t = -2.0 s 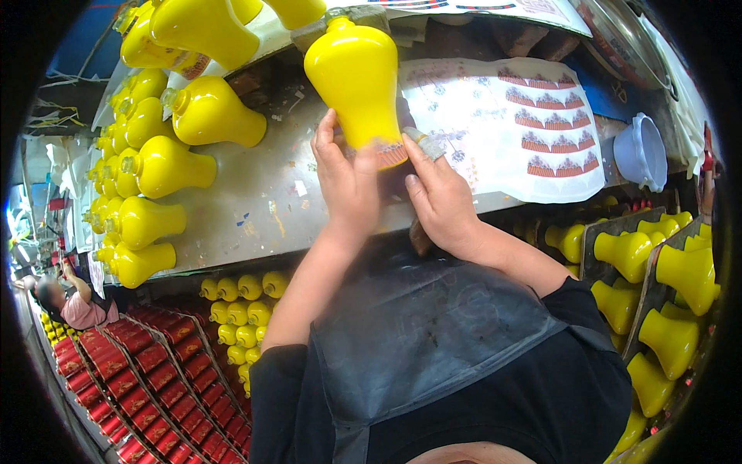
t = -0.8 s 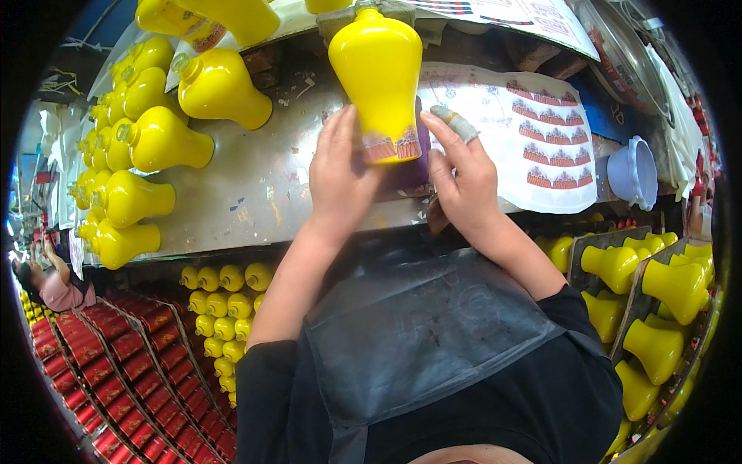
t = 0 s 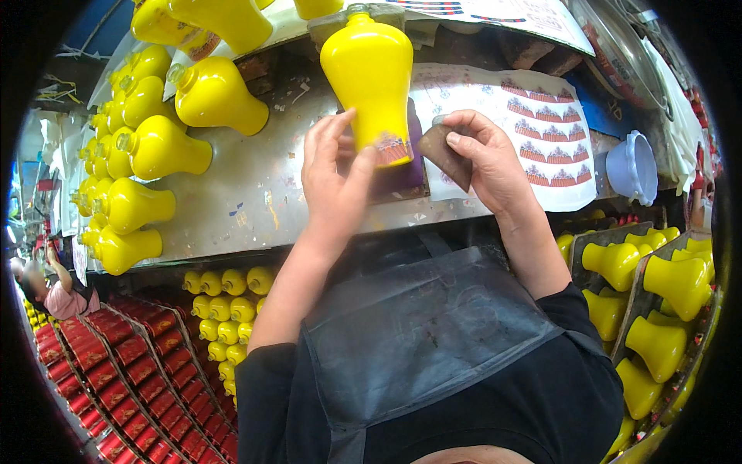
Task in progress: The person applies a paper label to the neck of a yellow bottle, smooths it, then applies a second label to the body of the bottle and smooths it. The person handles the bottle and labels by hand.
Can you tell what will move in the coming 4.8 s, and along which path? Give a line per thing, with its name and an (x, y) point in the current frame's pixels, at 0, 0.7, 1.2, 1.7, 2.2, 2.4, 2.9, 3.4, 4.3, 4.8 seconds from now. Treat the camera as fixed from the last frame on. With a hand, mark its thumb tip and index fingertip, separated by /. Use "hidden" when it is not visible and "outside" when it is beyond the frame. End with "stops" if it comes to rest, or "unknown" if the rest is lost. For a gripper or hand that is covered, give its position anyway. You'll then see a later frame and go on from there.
flat brown scraper: (448, 157) (434, 175) (423, 190) (429, 209) (429, 198) (431, 199) (438, 197) stops
left hand: (372, 151)/(352, 115) (371, 148)/(353, 119) (375, 147)/(351, 115) (377, 145)/(348, 115) (395, 155)/(348, 115) (397, 163)/(356, 108) (386, 165)/(347, 109) (377, 142)/(339, 103) (377, 139)/(343, 97) (371, 145)/(338, 100)
right hand: (450, 139)/(439, 127) (407, 173)/(393, 148) (420, 148)/(420, 139) (404, 146)/(409, 157) (396, 140)/(414, 115) (393, 141)/(406, 111) (408, 136)/(402, 110) (399, 142)/(400, 112) (403, 138)/(398, 112) (406, 136)/(398, 110)

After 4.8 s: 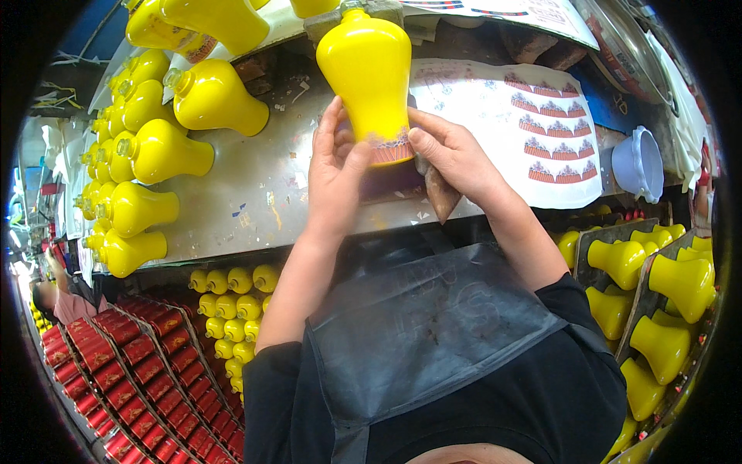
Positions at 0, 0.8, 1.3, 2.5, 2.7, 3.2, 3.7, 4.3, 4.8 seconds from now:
flat brown scraper: (441, 194) (436, 195) (436, 197) (375, 150) (402, 126) (378, 103) (380, 128) (411, 147) (429, 128)
left hand: (372, 144)/(337, 99) (377, 145)/(341, 97) (390, 154)/(342, 98) (398, 162)/(343, 108) (396, 162)/(347, 107) (400, 150)/(348, 102) (401, 147)/(352, 97) (386, 134)/(338, 79) (397, 134)/(344, 74)
right hand: (408, 134)/(400, 108) (404, 139)/(401, 109) (404, 136)/(399, 109) (399, 151)/(365, 129) (427, 134)/(411, 108) (398, 107)/(384, 93) (401, 126)/(376, 110) (413, 131)/(420, 108) (427, 116)/(428, 97)

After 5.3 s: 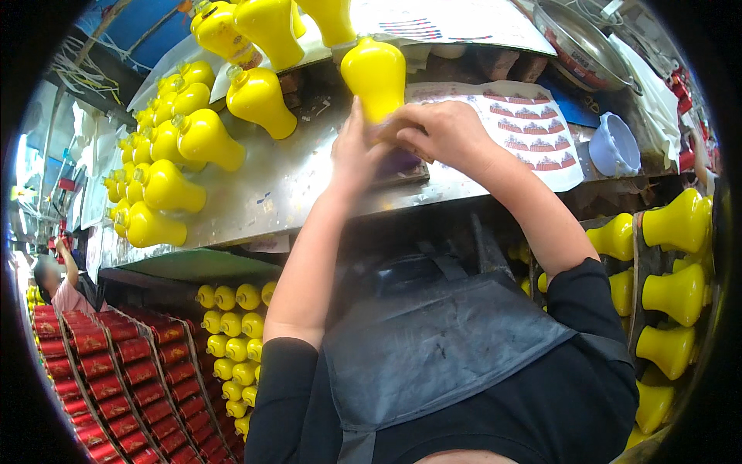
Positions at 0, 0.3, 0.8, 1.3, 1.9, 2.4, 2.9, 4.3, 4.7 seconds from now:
flat brown scraper: (397, 131) (413, 134) (417, 111) (391, 108) (405, 135) (410, 125) (419, 150) (408, 159) (408, 160)
left hand: (391, 139)/(355, 95) (398, 147)/(360, 100) (396, 140)/(359, 107) (394, 152)/(364, 109) (391, 152)/(374, 110) (392, 155)/(371, 111) (399, 153)/(365, 98) (387, 145)/(373, 90) (391, 145)/(370, 92)
right hand: (403, 130)/(403, 122) (413, 120)/(413, 106) (420, 113)/(415, 94) (409, 108)/(403, 98) (409, 160)/(390, 147) (416, 124)/(416, 112) (418, 137)/(419, 127) stops

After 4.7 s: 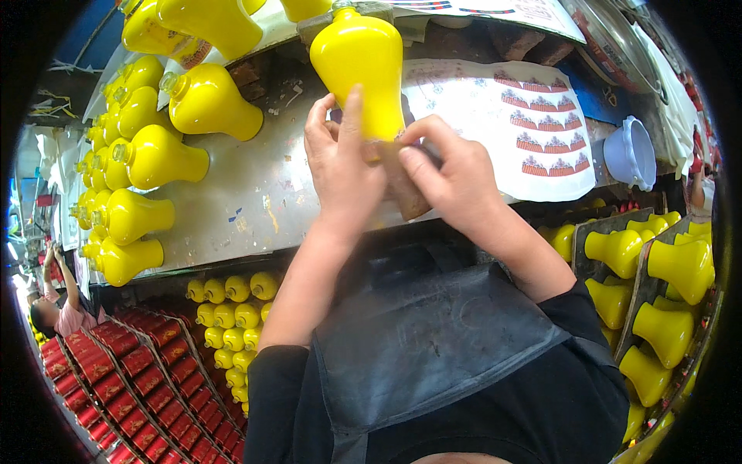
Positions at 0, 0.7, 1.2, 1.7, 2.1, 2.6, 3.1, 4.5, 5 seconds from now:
flat brown scraper: (403, 179) (425, 169) (425, 151) (390, 102) (392, 116) (393, 133) hidden (387, 107) (360, 116)
left hand: (380, 147)/(352, 86) (383, 151)/(346, 88) (386, 154)/(346, 88) (391, 151)/(332, 96) (399, 158)/(347, 95) (385, 158)/(336, 98) (393, 152)/(333, 92) (371, 149)/(334, 92) (384, 147)/(331, 94)
right hand: (414, 151)/(418, 141) (423, 140)/(427, 133) (420, 127)/(426, 119) (395, 100)/(394, 87) (379, 137)/(372, 125) (404, 121)/(400, 109) (384, 118)/(380, 107) (383, 111)/(381, 82) (376, 111)/(371, 96)

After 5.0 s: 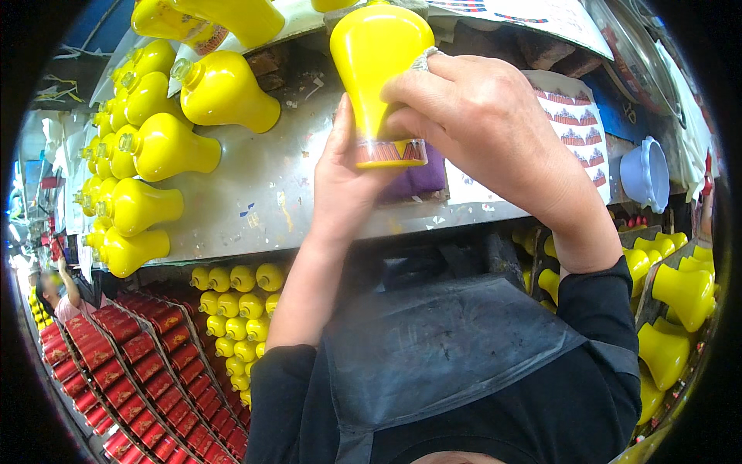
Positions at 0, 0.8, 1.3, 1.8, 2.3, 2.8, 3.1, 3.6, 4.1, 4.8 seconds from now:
flat brown scraper: (392, 121) (472, 124) (412, 164) (448, 167) (439, 173) (452, 137) (424, 101) (394, 112) (413, 146) (400, 182)
left hand: (411, 153)/(356, 91) (409, 153)/(357, 95) (399, 155)/(361, 104) (399, 150)/(357, 87) (410, 153)/(352, 87) (378, 146)/(367, 101) (366, 148)/(363, 103) (346, 147)/(352, 101) (407, 157)/(350, 99) (392, 158)/(365, 108)
right hand: (409, 117)/(406, 101) (469, 88)/(466, 79) (424, 175)/(428, 149) (454, 151)/(458, 127) (449, 155)/(447, 136) (465, 125)/(454, 94) (426, 102)/(436, 67) (398, 114)/(410, 75) (422, 165)/(434, 155) (427, 191)/(417, 189)

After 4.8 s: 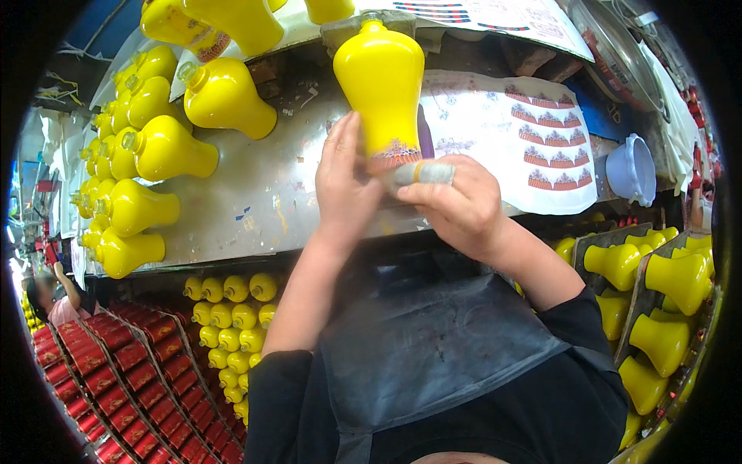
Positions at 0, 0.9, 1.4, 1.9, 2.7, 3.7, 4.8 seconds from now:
flat brown scraper: (391, 181) (415, 154) (428, 139) (422, 124) hidden (489, 113) hidden
left hand: (383, 162)/(357, 115) (390, 172)/(370, 121) (404, 151)/(349, 104) (376, 144)/(353, 105) (327, 138)/(353, 112) (380, 131)/(343, 97) (367, 101)/(324, 73)
right hand: (417, 190)/(407, 186) (406, 197)/(383, 186) (428, 136)/(434, 117) (423, 121)/(432, 101) (379, 214)/(362, 203) (494, 107)/(494, 90) (631, 141)/(629, 161)

